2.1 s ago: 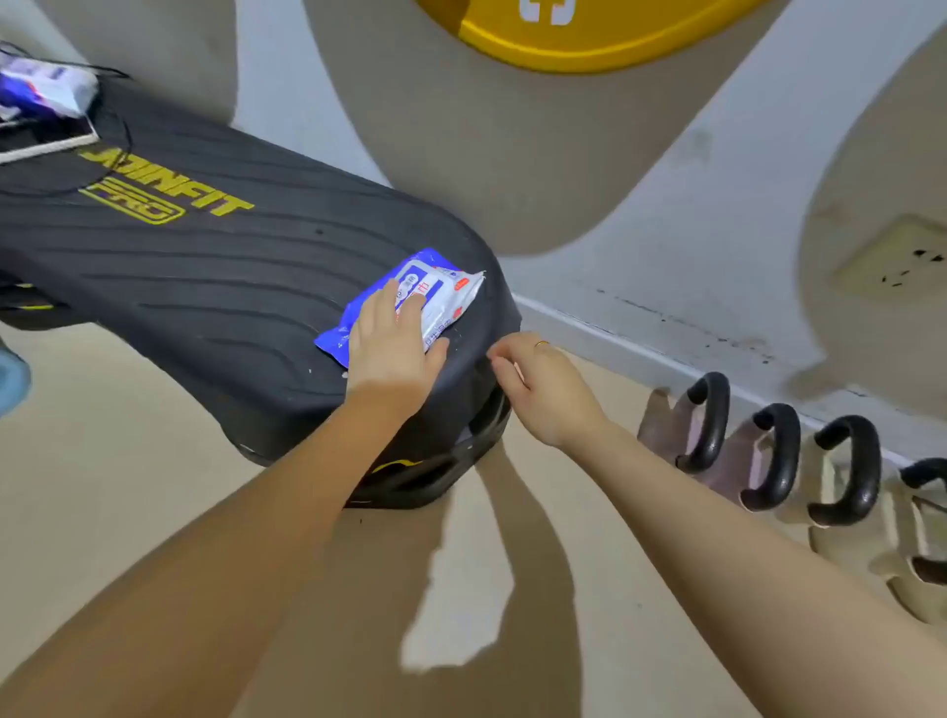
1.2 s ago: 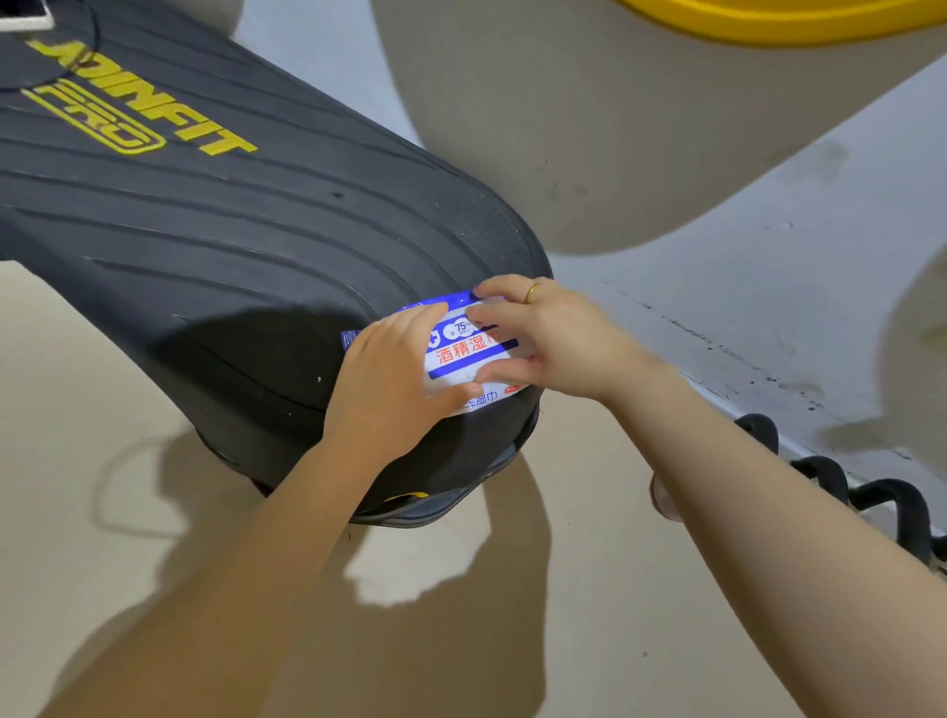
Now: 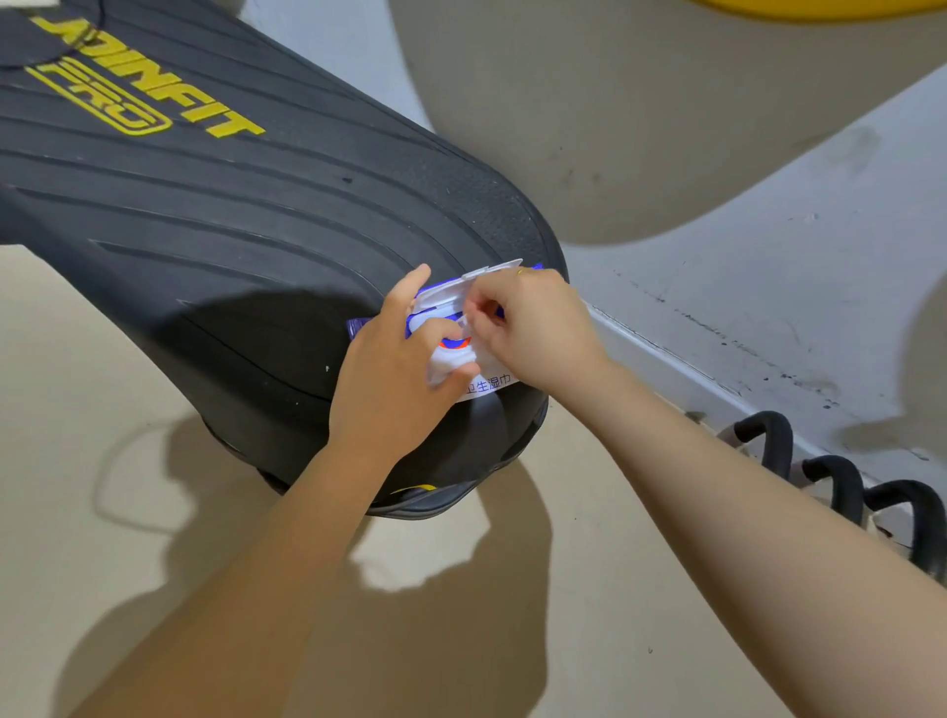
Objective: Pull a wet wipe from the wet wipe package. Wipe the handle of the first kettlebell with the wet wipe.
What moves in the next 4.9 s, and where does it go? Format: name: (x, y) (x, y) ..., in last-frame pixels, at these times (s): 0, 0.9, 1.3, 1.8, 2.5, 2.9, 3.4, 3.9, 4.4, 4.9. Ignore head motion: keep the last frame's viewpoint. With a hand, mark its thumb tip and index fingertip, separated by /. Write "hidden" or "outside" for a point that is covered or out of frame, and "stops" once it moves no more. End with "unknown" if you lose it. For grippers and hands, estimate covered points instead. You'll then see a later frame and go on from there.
blue and white wet wipe package: (451, 336) (463, 336) (462, 331) (455, 327) (459, 325) (453, 326) (458, 319) (423, 273) stops
white wet wipe: hidden (499, 307) (531, 311) (587, 322) (537, 408) (511, 403) (586, 381) (760, 470) (900, 481) (783, 466)
left hand: (474, 367)/(452, 335) (467, 366)/(456, 345) (469, 365)/(449, 344) (461, 354)/(454, 325) (475, 302)/(458, 271) (444, 291)/(441, 304) (478, 359)/(465, 342) (756, 472)/(733, 480) (816, 445)/(787, 444) (785, 485)/(777, 488)
right hand: (479, 304)/(471, 312) (526, 297)/(510, 304) (585, 295)/(583, 283) (620, 300)/(611, 291) (509, 352)/(501, 359) (512, 329)/(486, 303) (597, 324)/(589, 343) (779, 486)/(751, 445) (927, 436)/(946, 461) (815, 473)/(759, 455)

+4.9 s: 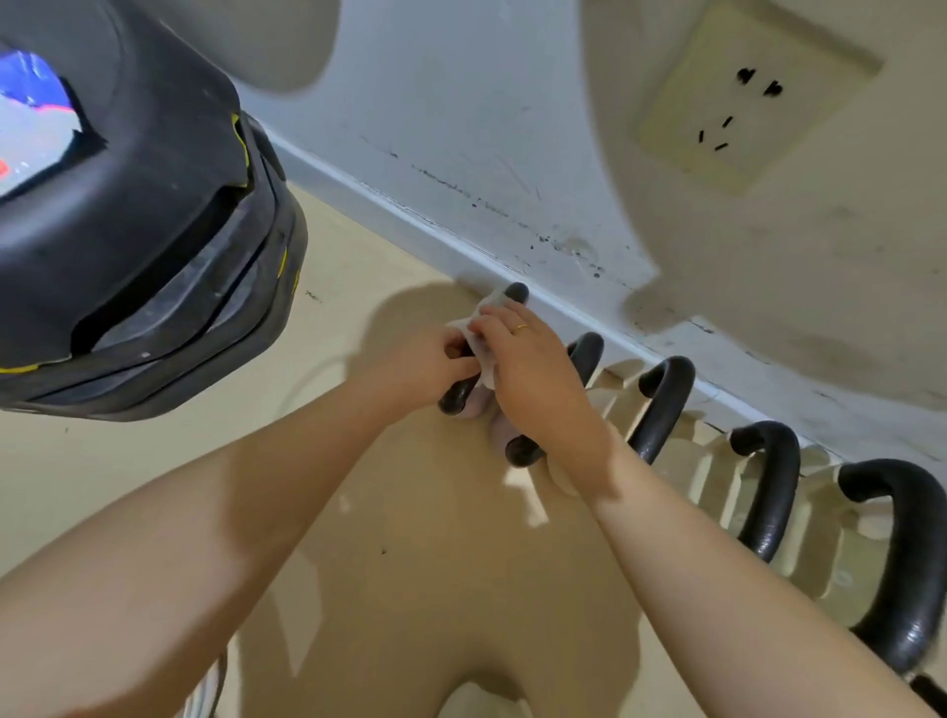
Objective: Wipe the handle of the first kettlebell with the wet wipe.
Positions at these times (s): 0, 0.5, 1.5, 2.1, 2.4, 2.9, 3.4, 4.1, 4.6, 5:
white wet wipe: (481, 340) (492, 318) (512, 277) (494, 285) (477, 287) (532, 296) (492, 365) (450, 413) (426, 374) (429, 397)
left hand: (480, 362)/(479, 367) (480, 362)/(471, 362) (481, 365)/(486, 355) (483, 364)/(486, 357) (479, 361)/(491, 342) (480, 366)/(494, 348) (468, 350)/(467, 346) (435, 352)/(457, 376) (374, 318)/(407, 350) (372, 306)/(406, 330)
right hand: (498, 343)/(472, 332) (526, 337)/(500, 330) (516, 326)/(515, 298) (529, 260)/(496, 282) (469, 275)/(487, 321) (519, 297)/(501, 303) (481, 370)/(455, 368) (434, 403)/(441, 391) (446, 415)/(455, 392) (457, 415)/(470, 394)

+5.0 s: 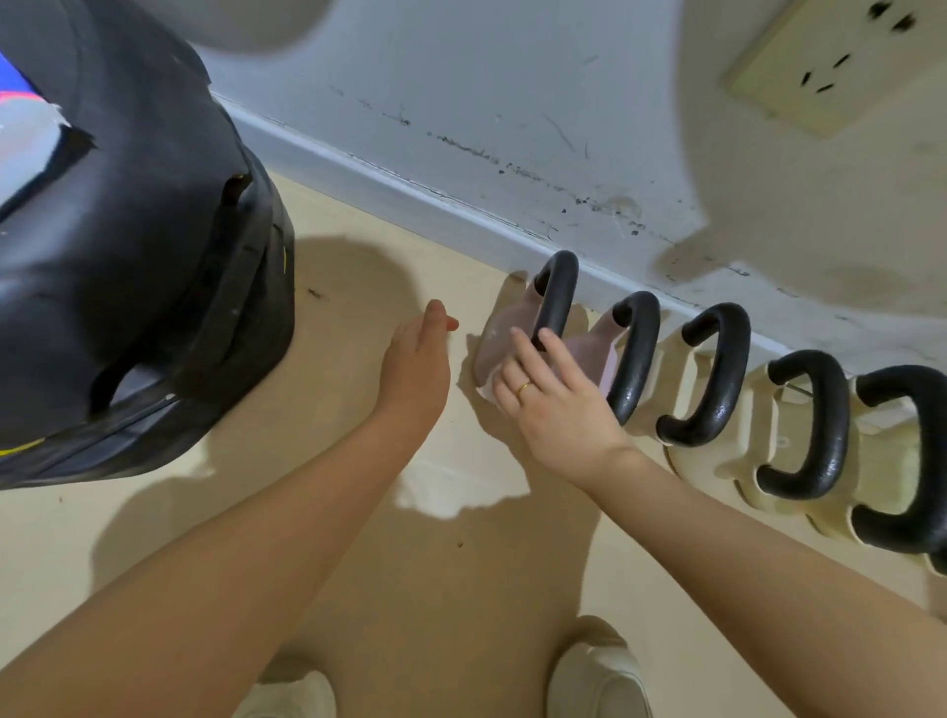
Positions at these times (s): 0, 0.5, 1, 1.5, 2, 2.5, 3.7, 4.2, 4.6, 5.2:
white wet wipe: (493, 385) (536, 291) (532, 368) (532, 336) (531, 307) (530, 281) (521, 347) (549, 368) (510, 358) (532, 288)
left hand: (426, 298)/(461, 319) (506, 365)/(510, 356) (542, 389)/(522, 383) (549, 371)/(523, 382) (546, 375)/(514, 389) (549, 375)/(523, 383) (531, 391)/(549, 384) (483, 338)/(529, 353) (404, 271)/(452, 309) (530, 379)/(534, 371)
right hand: (534, 399)/(531, 374) (542, 294)/(527, 269) (535, 366)/(520, 344) (562, 334)/(540, 321) (556, 329)/(537, 316) (572, 289)/(536, 270) (549, 326)/(528, 336) (525, 371)/(526, 379) (536, 405)/(514, 386) (573, 357)/(536, 310)

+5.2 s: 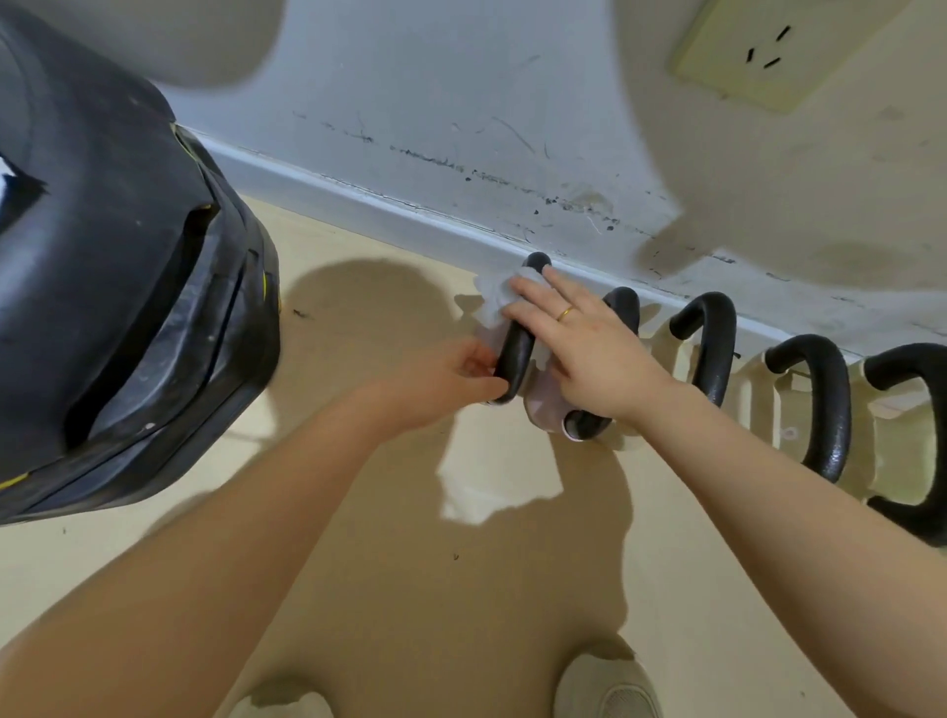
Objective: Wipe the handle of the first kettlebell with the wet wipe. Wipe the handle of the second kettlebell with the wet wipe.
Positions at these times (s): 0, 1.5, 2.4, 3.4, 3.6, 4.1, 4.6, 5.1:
white wet wipe: (503, 293) (543, 285) (569, 407) hidden hidden hidden (584, 303) (623, 324)
left hand: (503, 386)/(509, 378) (527, 368)/(520, 357) (479, 323)/(508, 355) (617, 399)/(593, 416) (614, 399)/(590, 415) (619, 400)/(597, 414) stops
right hand: (549, 360)/(510, 315) (539, 282)/(537, 268) (600, 367)/(555, 383) (628, 362)/(612, 368) (602, 340)/(595, 353) (621, 336)/(609, 347) (629, 312)/(591, 289) (658, 281)/(612, 290)

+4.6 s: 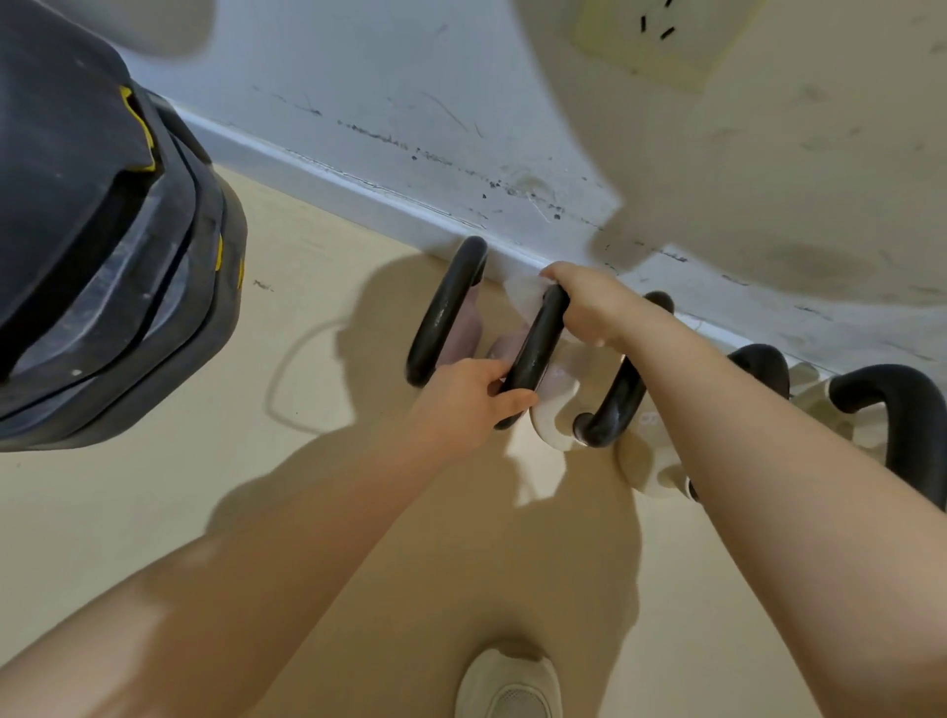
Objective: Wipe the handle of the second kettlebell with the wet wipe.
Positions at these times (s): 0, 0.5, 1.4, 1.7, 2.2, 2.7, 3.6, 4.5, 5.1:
white wet wipe: (527, 293) (565, 318) (556, 348) (539, 335) (528, 372) (490, 360) (502, 359) hidden hidden
left hand: (531, 389)/(518, 404) (529, 389)/(509, 406) (528, 362)/(507, 358) (497, 328)/(527, 372) (470, 327)/(506, 365) (429, 345)/(466, 361) (415, 346)/(464, 398) (499, 402)/(511, 388) (536, 391)/(515, 404)
right hand: (570, 305)/(538, 279) (599, 274)/(560, 282) (565, 317)/(521, 327) (506, 381)/(508, 347) (485, 394)/(510, 351) (472, 371)/(512, 382) (516, 426)/(500, 415) (542, 346)/(538, 353) (538, 337)/(535, 349)

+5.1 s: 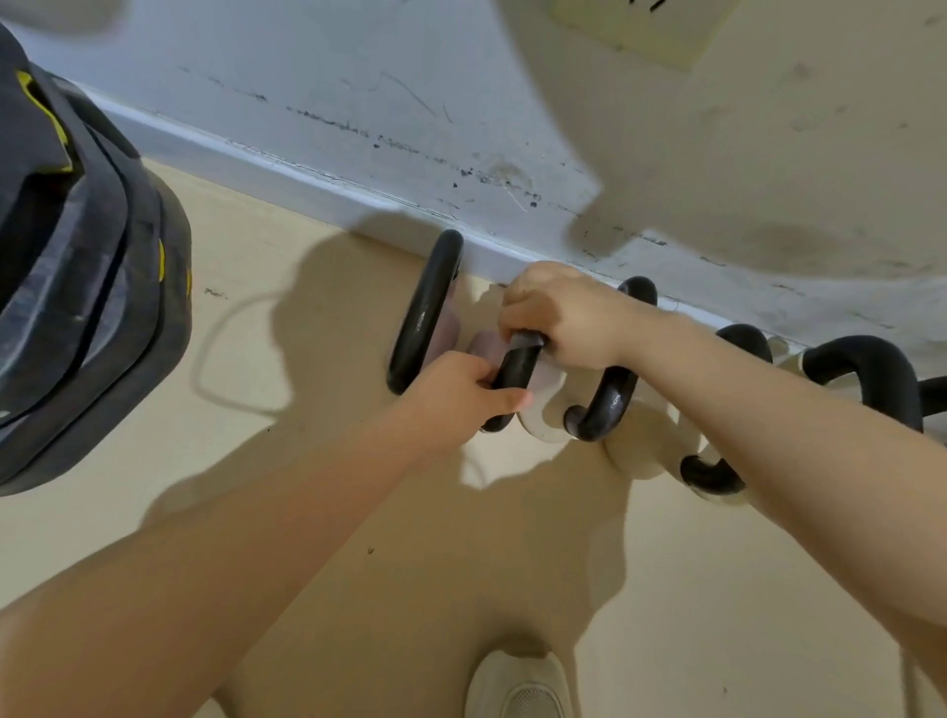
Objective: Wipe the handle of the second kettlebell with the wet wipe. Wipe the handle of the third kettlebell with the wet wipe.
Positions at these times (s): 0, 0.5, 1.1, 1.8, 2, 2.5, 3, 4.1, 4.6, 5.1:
white wet wipe: hidden (514, 271) (529, 339) (577, 389) (715, 369) (633, 325) (668, 303) hidden (637, 283) (648, 286)
left hand: (528, 390)/(506, 404) (521, 386)/(501, 401) (517, 389)/(523, 398) (492, 383)/(518, 378) (589, 363)/(599, 335) (626, 381)/(626, 418) (643, 379)/(625, 403) (628, 393)/(613, 415) (631, 387)/(614, 401) (629, 392)/(607, 411)
right hand: (525, 333)/(522, 345) (530, 309)/(502, 258) (549, 343)/(496, 338) (609, 377)/(584, 395) (755, 363)/(719, 377) (641, 332)/(612, 327) (630, 324)/(640, 288) (569, 327)/(596, 348) (681, 233)/(639, 288) (696, 272)/(629, 261)

